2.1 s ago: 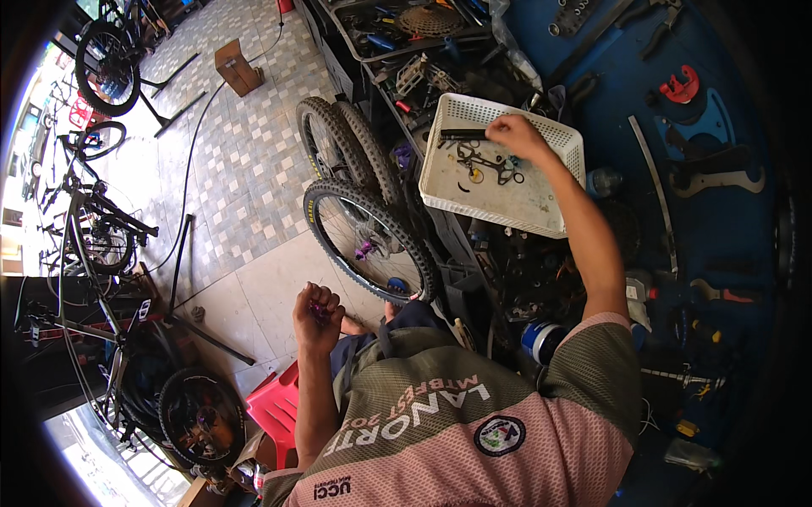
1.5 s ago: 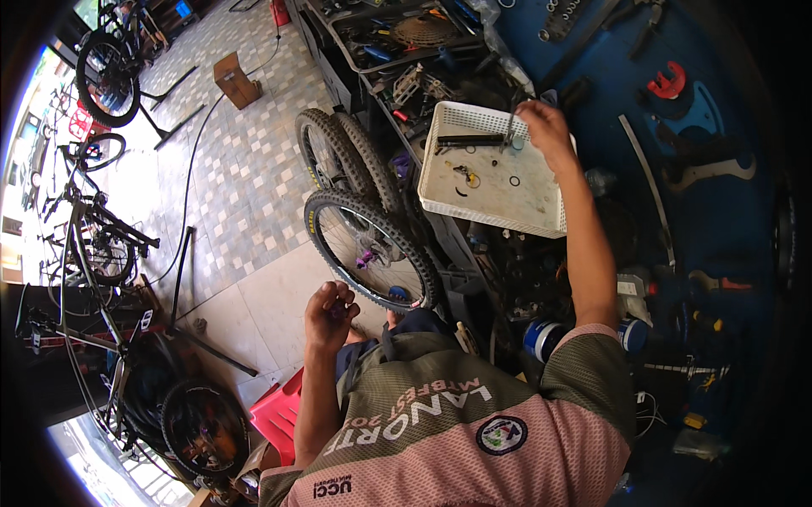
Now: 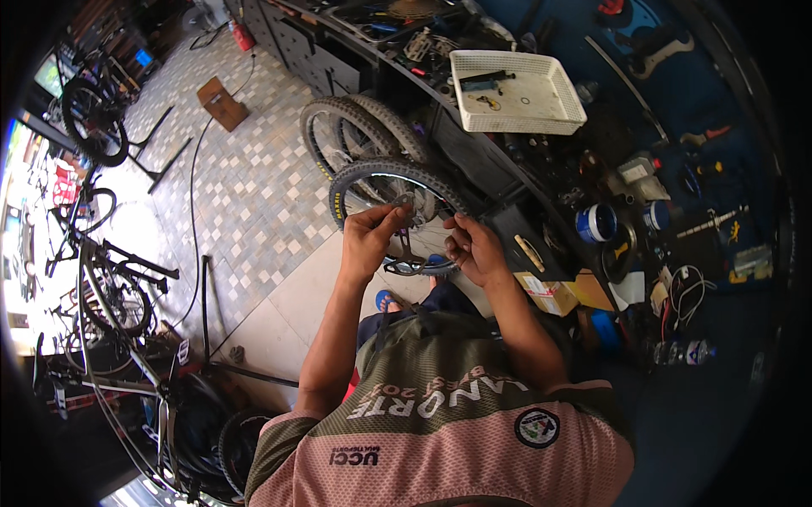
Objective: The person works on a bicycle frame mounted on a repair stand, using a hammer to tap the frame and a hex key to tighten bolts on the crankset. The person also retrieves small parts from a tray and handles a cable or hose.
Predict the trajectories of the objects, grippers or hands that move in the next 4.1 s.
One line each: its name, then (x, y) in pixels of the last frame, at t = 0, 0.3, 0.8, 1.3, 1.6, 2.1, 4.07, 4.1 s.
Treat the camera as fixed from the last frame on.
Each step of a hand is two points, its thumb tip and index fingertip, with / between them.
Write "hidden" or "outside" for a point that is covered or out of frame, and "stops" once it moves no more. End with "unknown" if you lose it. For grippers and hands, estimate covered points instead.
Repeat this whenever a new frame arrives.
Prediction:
white plastic basket: (515, 93) (515, 93) (515, 93) (515, 93) (514, 91) (514, 84) (487, 34) (487, 34)
metal chain guide plate: (405, 246) (441, 261) (522, 256) (513, 256) (497, 260) (429, 291) (387, 275) (392, 274)
left hand: (400, 211)/(406, 211) (450, 236)/(446, 235) (526, 230)/(521, 241) (517, 230)/(516, 241) (494, 238)/(494, 249) (421, 273)/(429, 279) (363, 255)/(377, 249) (370, 252)/(385, 248)
right hand: (461, 215)/(447, 224) (457, 229)/(457, 226) (548, 208)/(538, 216) (568, 193)/(572, 186) (546, 135)/(548, 118) (550, 102)/(555, 93) (442, 233)/(429, 228) (445, 229)/(431, 225)

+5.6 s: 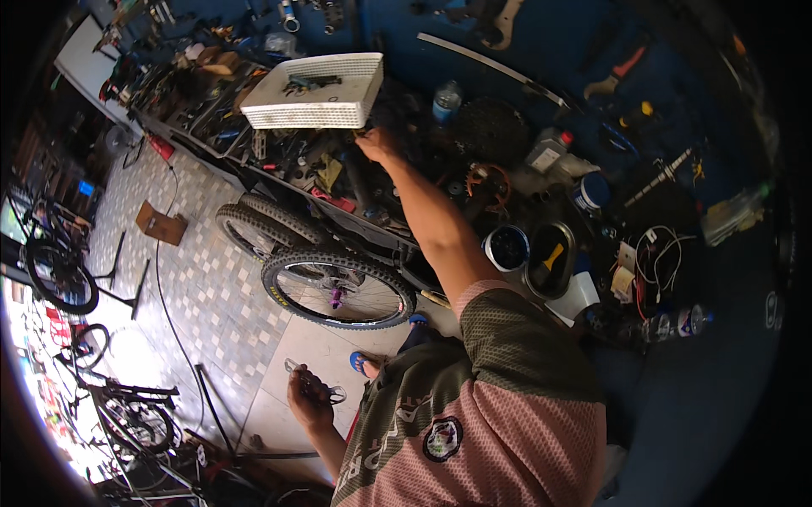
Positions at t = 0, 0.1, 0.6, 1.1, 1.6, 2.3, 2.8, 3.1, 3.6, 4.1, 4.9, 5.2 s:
metal chain guide plate: (316, 384) (319, 383) (324, 368) (330, 385) (289, 384) (194, 381) (158, 334) (155, 318) (151, 308) (151, 307) (146, 343) (159, 404)
blue-handled hex key: hidden hidden hidden hidden hidden hidden hidden hidden (252, 115) (251, 70) (144, 282) (145, 373)
left hand: (298, 361)/(311, 356) (297, 363)/(310, 358) (303, 357)/(314, 353) (317, 377)/(327, 371) (277, 380)/(286, 376) (181, 371)/(189, 368) (149, 326)/(155, 323) (145, 308)/(152, 306) (142, 299)/(149, 298) (143, 297)/(150, 295) (133, 339)/(142, 335) (157, 396)/(156, 400)
right hand: (370, 131)/(379, 127) (353, 138)/(363, 136) (367, 141)/(377, 133) (366, 147)/(379, 133) (369, 150)/(387, 142) (221, 133)/(226, 128) (257, 121)/(261, 117) (251, 122)/(256, 115) (245, 107)/(251, 98) (249, 64)/(252, 66) (138, 265)/(136, 283) (133, 360)/(140, 379)

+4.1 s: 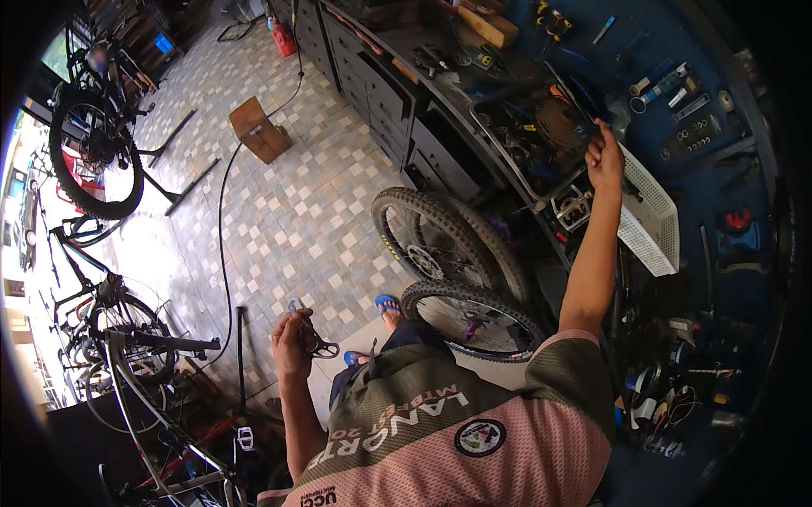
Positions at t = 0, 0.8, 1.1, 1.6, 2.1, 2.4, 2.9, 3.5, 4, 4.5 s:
metal chain guide plate: (311, 333) (298, 390) (288, 453) outside outside outside outside outside stops
blue-handled hex key: (596, 127) (316, 301) (280, 422) (315, 505) outside outside outside outside stops
small silver bolt: hidden hidden (283, 440) hidden hidden hidden outside outside stops
left hand: (295, 313)/(308, 312) (269, 378)/(284, 371) (289, 445)/(282, 447) outside outside outside outside outside outside outside
right hand: (603, 123)/(595, 120) (302, 263)/(301, 300) (250, 396)/(271, 430) (286, 496)/outside outside outside outside outside outside outside

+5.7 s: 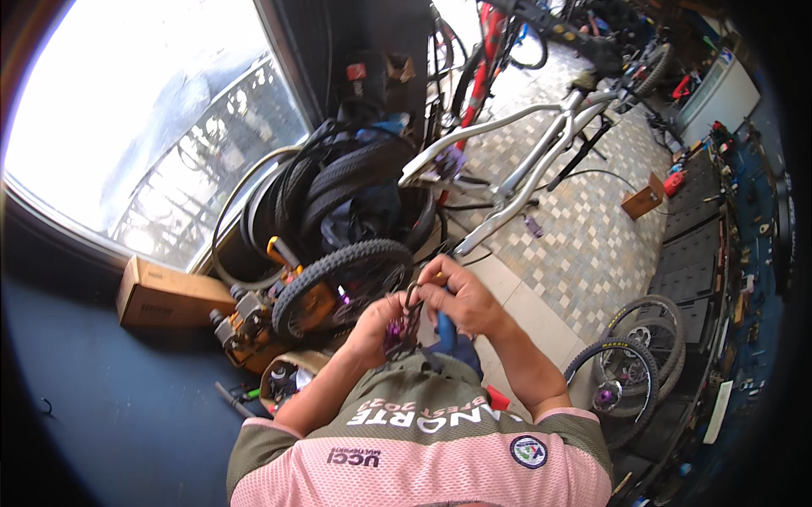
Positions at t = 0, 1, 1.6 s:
bunch of purple bolts: (396, 330) (367, 299) (358, 300)
blue-handled hex key: (445, 326) (467, 301) (468, 312)
left hand: (389, 291)/(410, 312) (346, 257)/(363, 275) (340, 262)/(356, 282)
right hand: (423, 289)/(422, 282) (378, 315)/(382, 284) (385, 304)/(388, 295)

